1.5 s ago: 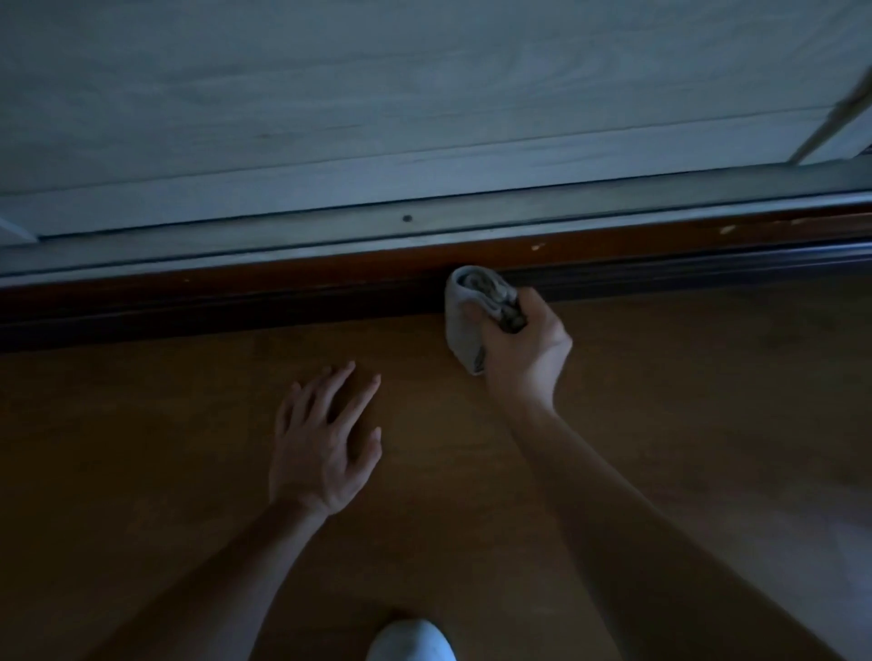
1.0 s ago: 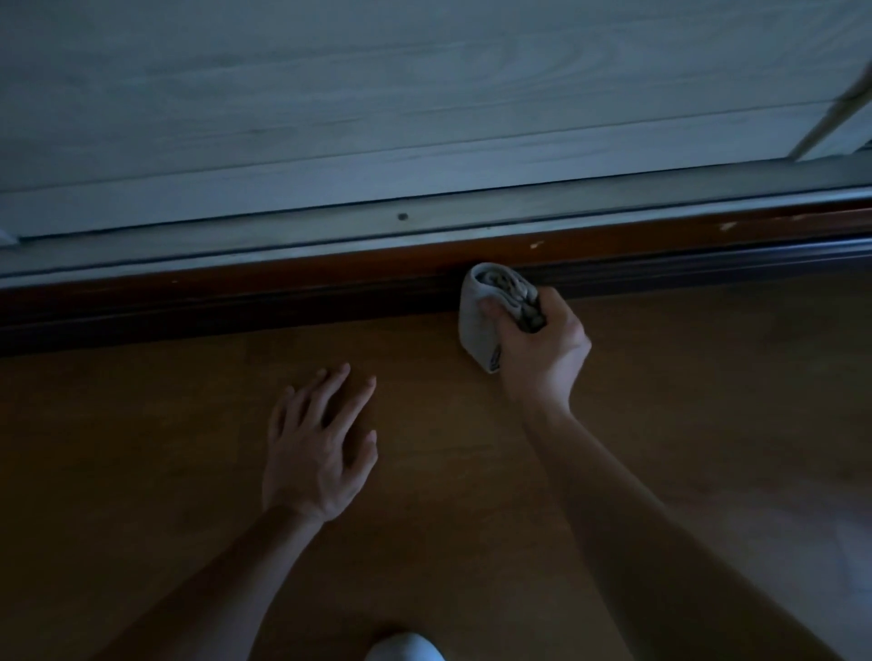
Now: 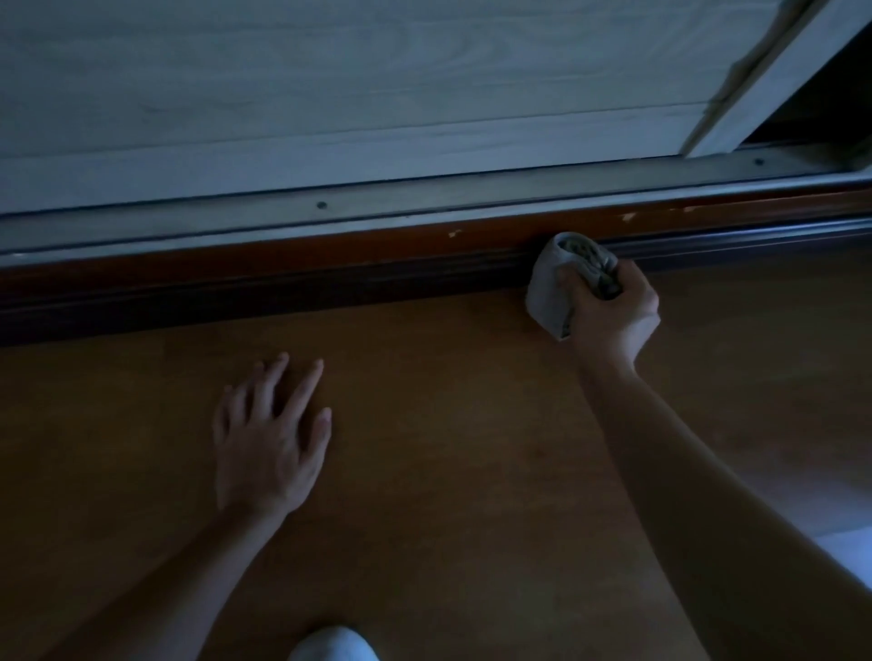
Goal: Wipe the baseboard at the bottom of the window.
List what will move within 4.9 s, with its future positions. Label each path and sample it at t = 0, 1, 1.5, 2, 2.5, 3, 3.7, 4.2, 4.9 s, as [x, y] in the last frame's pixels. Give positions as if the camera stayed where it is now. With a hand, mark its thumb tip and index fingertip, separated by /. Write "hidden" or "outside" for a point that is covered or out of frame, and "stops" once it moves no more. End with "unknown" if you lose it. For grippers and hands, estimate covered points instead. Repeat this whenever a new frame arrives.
folded gray cloth: [563, 281] [521, 293] [440, 303] [350, 316] [452, 301] [515, 293] [547, 288] [574, 285] [658, 275]
left hand: [324, 409]/[310, 369] [327, 410]/[311, 368] [327, 410]/[313, 368] [323, 410]/[311, 372] [324, 410]/[311, 368] [324, 411]/[310, 369] [460, 403]/[454, 359] stops
right hand: [569, 267]/[586, 273] [520, 284]/[528, 286] [439, 296]/[446, 306] [345, 316]/[358, 313] [458, 294]/[470, 297] [520, 281]/[533, 282] [555, 280]/[563, 288] [578, 273]/[590, 273] [672, 264]/[679, 265]

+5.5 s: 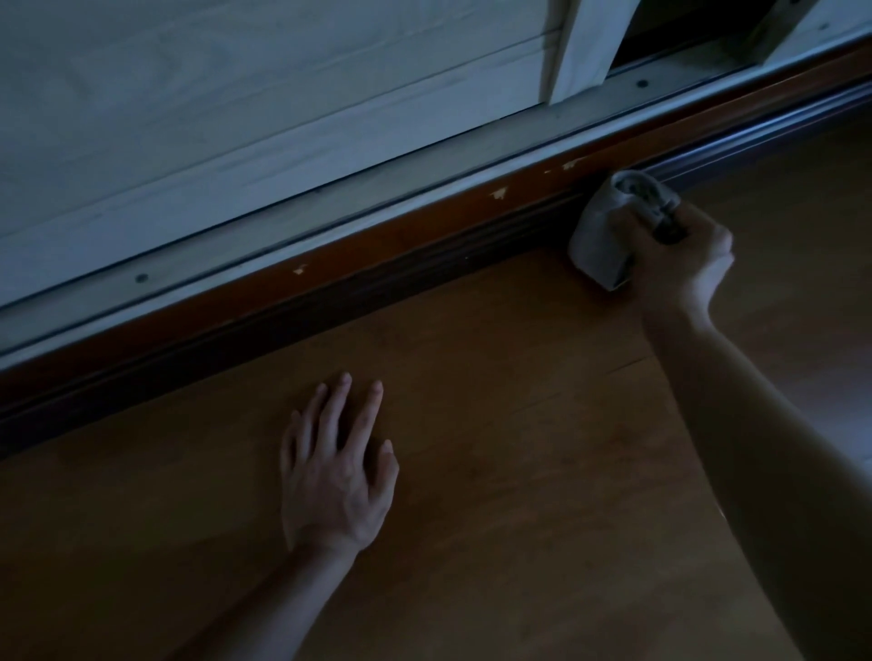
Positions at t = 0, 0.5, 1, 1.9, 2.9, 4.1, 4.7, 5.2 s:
folded gray cloth: [616, 226] [566, 248] [545, 261] [585, 238] [625, 220] [649, 209] [691, 190] [700, 189]
left hand: [384, 441]/[370, 390] [383, 441]/[369, 389] [382, 442]/[369, 389] [514, 393]/[503, 340] [517, 400]/[501, 341] [515, 403]/[504, 342] [519, 396]/[508, 342] [569, 382]/[514, 334]
right hand: [624, 209]/[639, 200] [571, 243]/[581, 240] [555, 263]/[566, 252] [581, 238]/[602, 237] [631, 208]/[637, 213] [657, 196]/[671, 204] [704, 169]/[709, 176] [710, 172]/[713, 179]

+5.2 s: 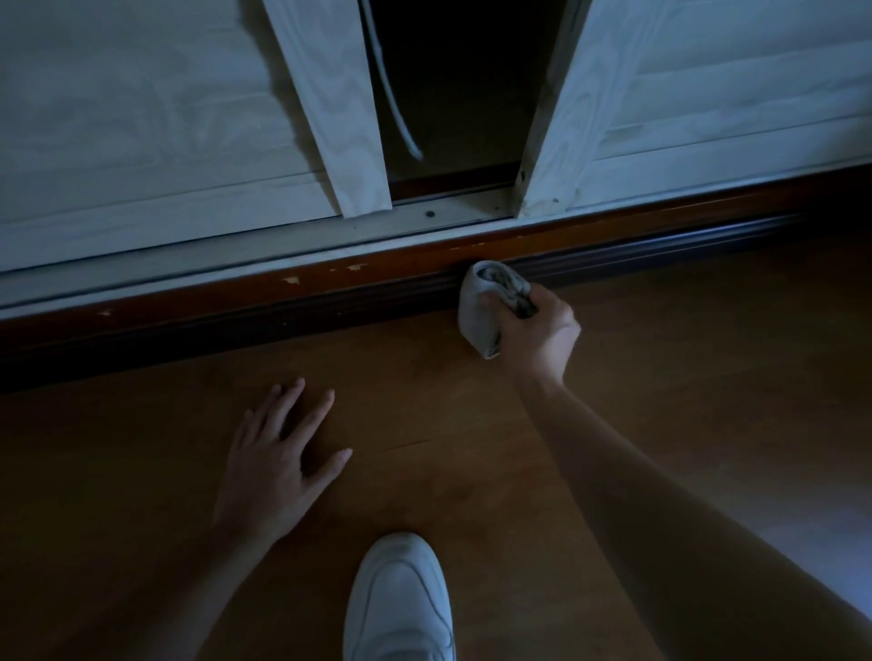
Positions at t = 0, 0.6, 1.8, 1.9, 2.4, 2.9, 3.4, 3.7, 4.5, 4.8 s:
folded gray cloth: [489, 304] [562, 294] [413, 321] [401, 325] [503, 297] [576, 285] [571, 285] [547, 290] [604, 279] [608, 279]
left hand: [344, 451]/[327, 398] [351, 451]/[327, 388] [358, 445]/[331, 388] [357, 447]/[331, 388] [472, 441]/[455, 378] [493, 416]/[483, 372] [489, 416]/[480, 373] [490, 417]/[481, 373] [495, 425]/[480, 375] [495, 424]/[479, 373]
right hand: [491, 292]/[506, 298] [575, 284]/[583, 297] [420, 320]/[427, 331] [408, 322]/[415, 333] [511, 287]/[524, 303] [581, 272]/[592, 281] [578, 273]/[590, 276] [550, 278]/[561, 281] [606, 269]/[617, 274] [606, 272]/[626, 276]

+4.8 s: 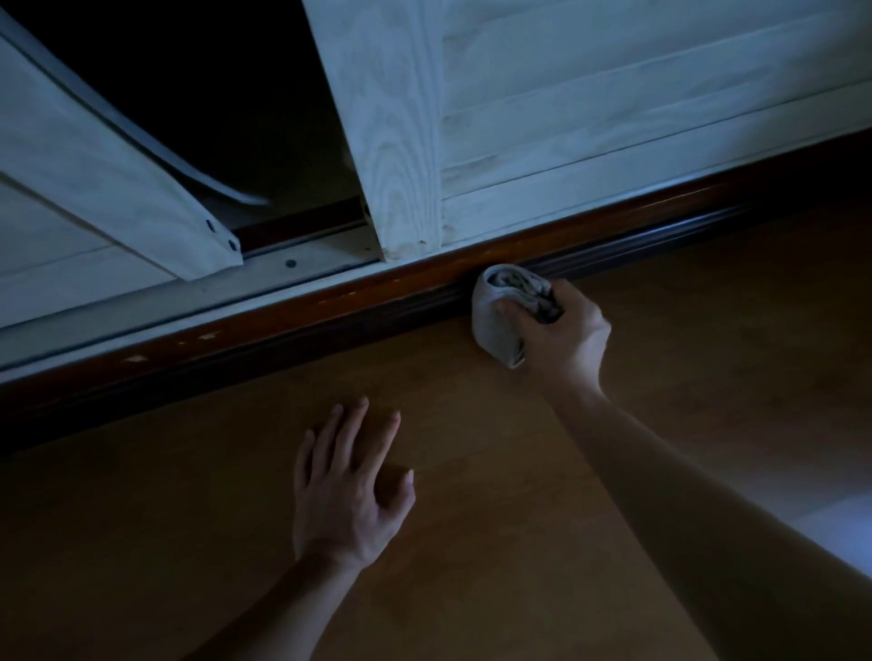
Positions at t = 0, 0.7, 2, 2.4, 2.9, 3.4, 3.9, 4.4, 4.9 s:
folded gray cloth: [508, 311] [553, 298] [591, 295] [541, 306] [516, 314] [469, 336] [565, 289] [628, 266] [638, 266]
left hand: [406, 475]/[390, 417] [404, 472]/[390, 417] [409, 475]/[391, 419] [408, 476]/[390, 417] [408, 476]/[390, 420] [410, 478]/[393, 421] [543, 428]/[530, 363] [601, 419]/[599, 353] [650, 405]/[611, 347]
right hand: [506, 303]/[526, 307] [555, 284]/[572, 292] [591, 297]/[609, 290] [543, 303]/[553, 304] [513, 309]/[525, 311] [468, 322]/[485, 321] [570, 275]/[585, 276] [633, 252]/[642, 249] [647, 251]/[655, 251]

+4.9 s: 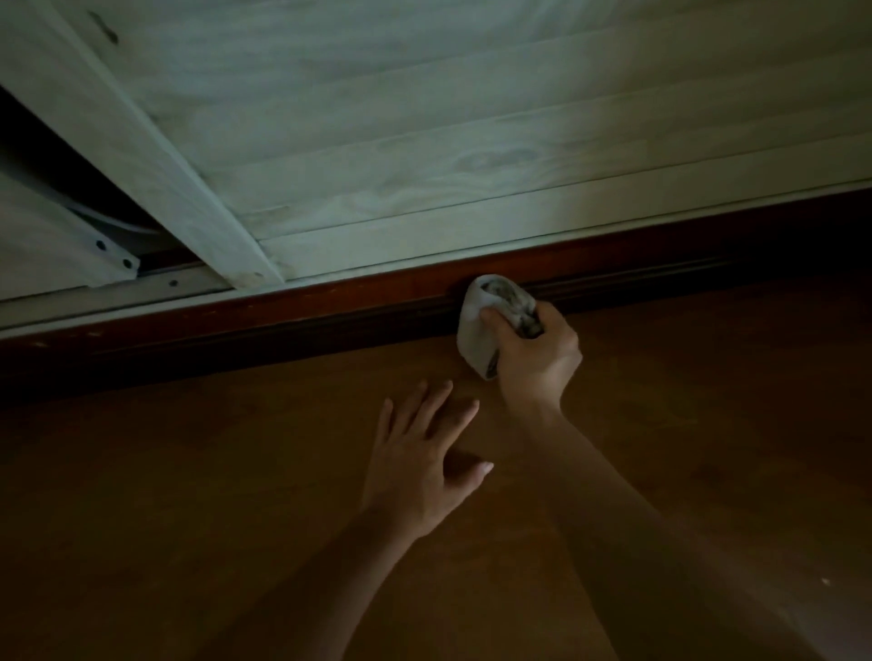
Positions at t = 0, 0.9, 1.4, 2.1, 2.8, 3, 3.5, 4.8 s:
folded gray cloth: [490, 322] [508, 321] [617, 304] [590, 312] [561, 322] [525, 328] [461, 339] [614, 304]
left hand: [491, 462]/[474, 400] [486, 457]/[472, 402] [488, 456]/[471, 402] [489, 456]/[472, 402] [487, 456]/[472, 402] [487, 456]/[472, 402] [487, 469]/[461, 400] [639, 461]/[580, 378]
right hand: [492, 307]/[513, 310] [505, 306]/[528, 301] [622, 288]/[647, 292] [592, 300]/[611, 317] [563, 313]/[577, 326] [527, 318]/[542, 337] [464, 329]/[477, 344] [617, 290]/[637, 306]

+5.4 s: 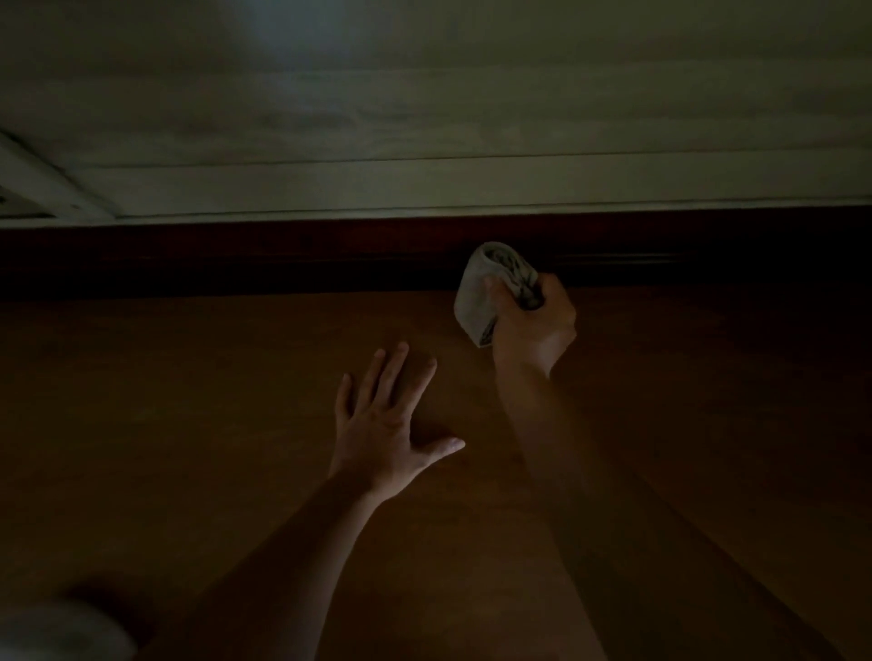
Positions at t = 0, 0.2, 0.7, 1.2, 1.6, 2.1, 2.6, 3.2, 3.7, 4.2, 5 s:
folded gray cloth: [490, 289] [482, 288] [559, 289] [575, 287] [581, 296] [561, 295] [516, 296] [572, 285] [612, 283] [583, 288] [712, 289]
left hand: [463, 439]/[430, 355] [467, 438]/[433, 353] [467, 436]/[432, 360] [467, 434]/[433, 365] [465, 436]/[431, 366] [464, 435]/[431, 368] [463, 433]/[432, 366] [529, 407]/[512, 354] [548, 400]/[538, 351] stops
right hand: [497, 274]/[514, 290] [486, 275]/[502, 291] [570, 274]/[584, 289] [581, 272]/[596, 288] [588, 282]/[605, 282] [565, 287]/[578, 294] [519, 285]/[529, 290] [577, 269]/[593, 269] [622, 268]/[636, 264] [593, 276]/[608, 270] [732, 278]/[741, 293]

